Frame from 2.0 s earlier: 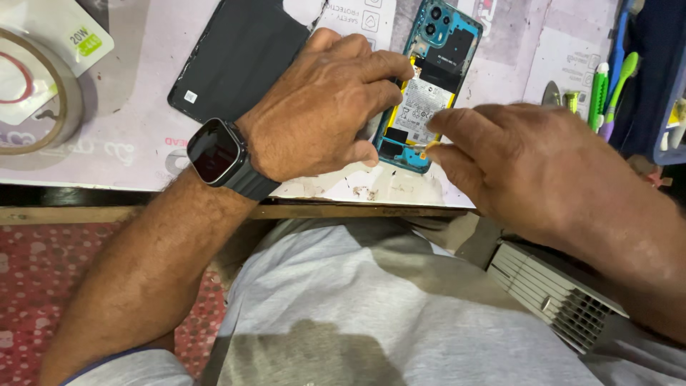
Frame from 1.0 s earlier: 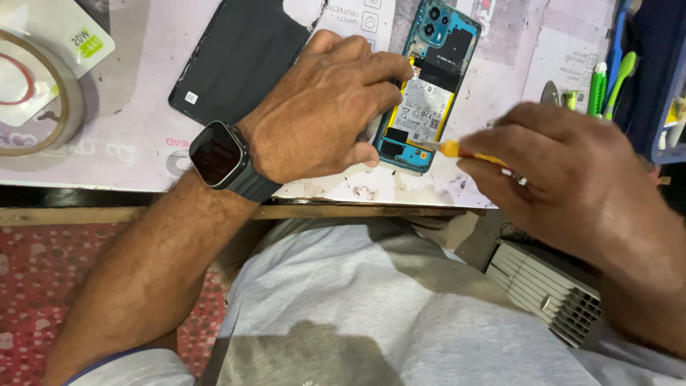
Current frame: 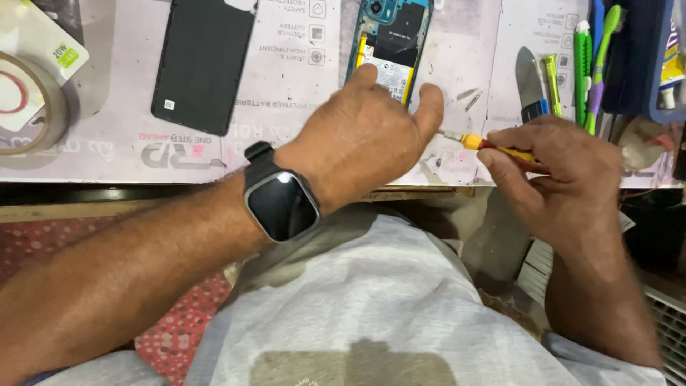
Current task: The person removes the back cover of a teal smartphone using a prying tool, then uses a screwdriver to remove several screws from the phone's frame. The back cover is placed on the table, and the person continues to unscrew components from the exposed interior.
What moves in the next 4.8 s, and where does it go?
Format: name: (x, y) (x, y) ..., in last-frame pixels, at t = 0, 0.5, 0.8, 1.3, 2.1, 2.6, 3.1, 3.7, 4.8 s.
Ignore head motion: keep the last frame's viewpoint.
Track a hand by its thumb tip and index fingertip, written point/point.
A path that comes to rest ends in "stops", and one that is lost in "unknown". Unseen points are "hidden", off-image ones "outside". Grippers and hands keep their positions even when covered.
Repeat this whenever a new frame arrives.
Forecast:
yellow and red screwdriver: (498, 150) (522, 128) (521, 118) (508, 134) (512, 113) (502, 105) (409, 118) (389, 127) (387, 123)
left hand: (396, 129)/(425, 89) (399, 128)/(407, 106) (411, 117)/(404, 113) (408, 114)/(408, 107) (196, 38)/outside (171, 26)/(167, 9) (316, 155)/(311, 101) (335, 155)/(335, 98) (337, 156)/(336, 99)
right hand: (482, 149)/(497, 138) (519, 130)/(527, 119) (516, 123)/(527, 118) (502, 134)/(510, 123) (507, 117)/(520, 112) (494, 114)/(502, 98) (401, 127)/(414, 112) (379, 135)/(394, 119) (381, 133)/(399, 122)

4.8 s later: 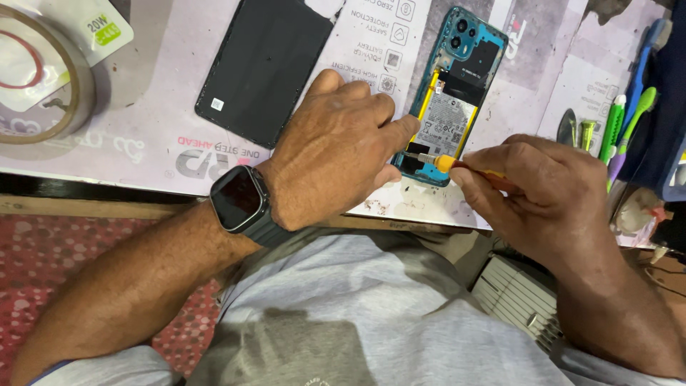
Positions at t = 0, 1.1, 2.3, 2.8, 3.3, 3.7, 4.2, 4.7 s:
yellow and red screwdriver: (467, 168) (430, 159) hidden hidden (428, 155) hidden hidden hidden
left hand: (395, 182)/(409, 126) (399, 183)/(416, 126) (405, 178)/(429, 121) (396, 187)/(414, 132) (400, 184)/(417, 121) stops
right hand: (457, 175)/(481, 171) (428, 171)/(440, 151) (447, 192)/(417, 170) (435, 175)/(436, 147) (432, 181)/(450, 154) (444, 190)/(422, 166) (438, 186)/(410, 158) (442, 181)/(441, 164)

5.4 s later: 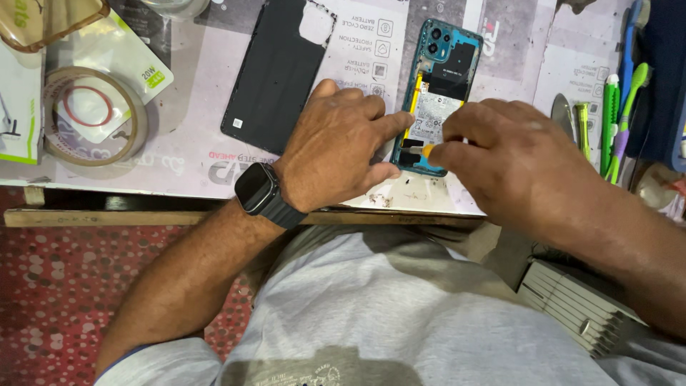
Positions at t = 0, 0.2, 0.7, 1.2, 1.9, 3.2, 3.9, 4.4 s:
yellow and red screwdriver: (433, 150) (465, 145) (471, 178) (467, 179) (459, 172) (490, 181) (506, 229) (638, 246)
left hand: (399, 177)/(409, 116) (392, 160)/(411, 118) (405, 133)/(421, 114) (423, 135)/(427, 131) (410, 121)/(426, 107) (251, 48)/(261, 51) (400, 132)/(414, 121) (390, 113)/(390, 101)
right hand: (457, 165)/(438, 154) (475, 157)/(472, 147) (448, 184)/(456, 175) (457, 186)/(469, 178) (450, 181)/(452, 173) (475, 189)/(492, 176) (502, 236)/(513, 224) (655, 261)/(646, 241)

